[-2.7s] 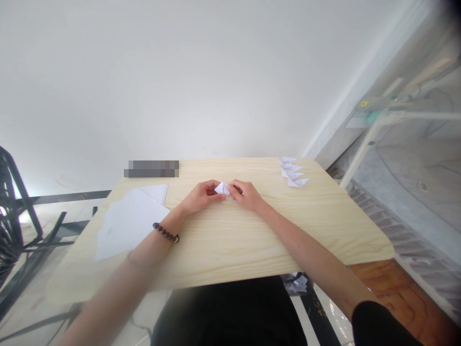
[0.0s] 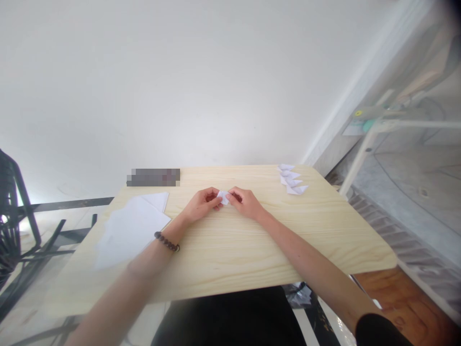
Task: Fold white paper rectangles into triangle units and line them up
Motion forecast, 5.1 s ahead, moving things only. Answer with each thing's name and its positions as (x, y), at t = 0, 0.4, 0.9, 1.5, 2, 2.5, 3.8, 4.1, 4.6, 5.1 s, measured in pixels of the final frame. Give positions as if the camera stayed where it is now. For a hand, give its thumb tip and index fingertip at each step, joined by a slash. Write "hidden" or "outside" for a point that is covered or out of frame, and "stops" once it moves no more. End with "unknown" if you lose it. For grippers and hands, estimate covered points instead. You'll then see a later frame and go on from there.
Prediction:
left hand: (224, 198)/(224, 199) (224, 196)/(225, 197) (222, 195)/(223, 199) (224, 202)/(224, 199) (226, 205)/(225, 202) (223, 195)/(225, 197) (224, 198)/(226, 200) (225, 199)/(226, 200) (219, 190)/(219, 192) (215, 189)/(220, 190)
right hand: (229, 197)/(228, 200) (228, 199)/(226, 198) (227, 200)/(225, 200) (228, 199)/(227, 203) (228, 198)/(230, 207) (229, 197)/(230, 205) (228, 201)/(227, 201) (228, 200)/(227, 202) (233, 192)/(230, 192) (234, 189)/(232, 188)

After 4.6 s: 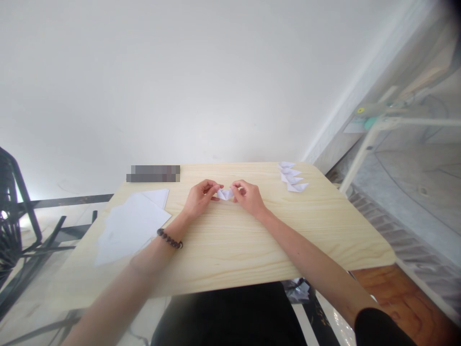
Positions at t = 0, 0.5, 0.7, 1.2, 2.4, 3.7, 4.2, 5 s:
left hand: (220, 187)/(220, 189) (216, 186)/(221, 187) (223, 195)/(223, 190) (221, 196)/(219, 195) (220, 197)/(224, 194) (223, 196)/(221, 194) stops
right hand: (233, 189)/(231, 189) (235, 185)/(233, 185) (235, 186)/(232, 185) (236, 187)/(231, 184) (229, 199)/(227, 193) (229, 195)/(228, 194) stops

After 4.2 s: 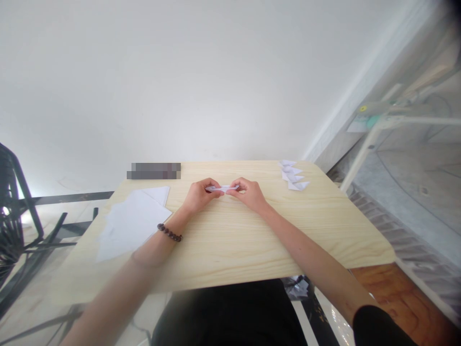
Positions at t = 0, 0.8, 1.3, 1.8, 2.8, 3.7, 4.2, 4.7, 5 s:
left hand: (223, 193)/(219, 190) (222, 190)/(222, 189) (224, 196)/(228, 192) (222, 193)/(225, 190) stops

